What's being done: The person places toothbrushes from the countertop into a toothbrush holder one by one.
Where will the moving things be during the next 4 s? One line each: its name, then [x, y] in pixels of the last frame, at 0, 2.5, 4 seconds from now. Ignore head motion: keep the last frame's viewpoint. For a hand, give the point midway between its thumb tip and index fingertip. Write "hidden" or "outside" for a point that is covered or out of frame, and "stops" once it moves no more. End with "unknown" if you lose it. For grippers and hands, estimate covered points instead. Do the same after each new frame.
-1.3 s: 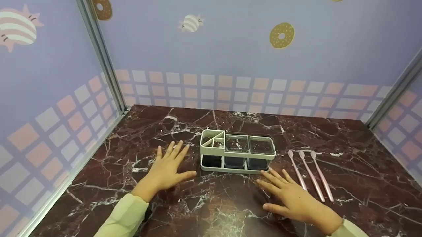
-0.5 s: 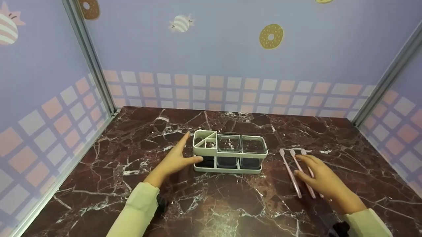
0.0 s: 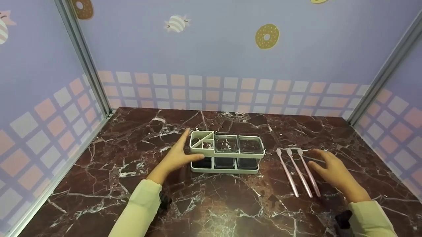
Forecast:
pink toothbrush: [309, 173] [309, 172] [234, 116]
right hand: [308, 153] [299, 159] [233, 101]

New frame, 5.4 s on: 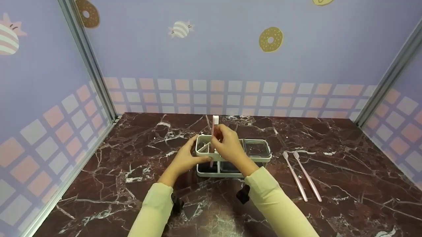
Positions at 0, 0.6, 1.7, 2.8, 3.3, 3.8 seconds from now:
right hand: [211, 133] [210, 136] [210, 134] [296, 135] [306, 145] [301, 159]

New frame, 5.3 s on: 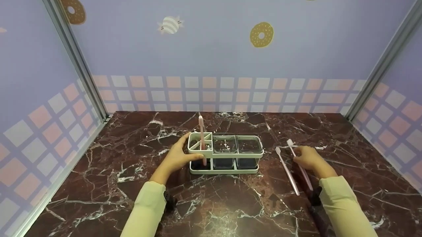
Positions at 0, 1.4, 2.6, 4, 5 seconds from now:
pink toothbrush: [301, 165] [241, 117] [217, 122] [210, 142] [210, 141]
right hand: [292, 153] [237, 107] [216, 114] [209, 136] [215, 130]

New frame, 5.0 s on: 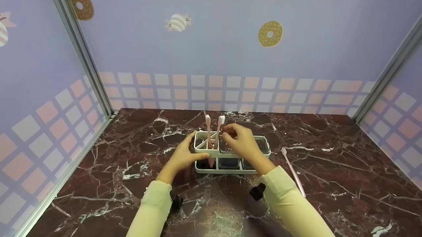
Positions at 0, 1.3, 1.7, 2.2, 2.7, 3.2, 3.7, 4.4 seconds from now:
pink toothbrush: [294, 172] [294, 172] [294, 172] [304, 175] [302, 175] [301, 173] [305, 158] [276, 134]
right hand: [222, 130] [294, 141] [290, 149] [285, 158] [285, 162] [286, 160] [285, 141] [258, 116]

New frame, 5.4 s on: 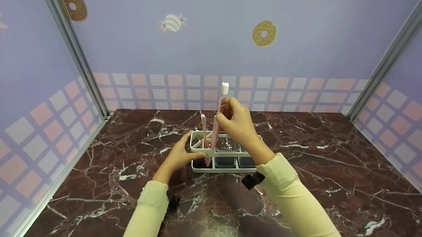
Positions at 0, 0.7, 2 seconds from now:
pink toothbrush: [218, 118] [213, 131] hidden
right hand: [217, 109] [211, 123] unknown

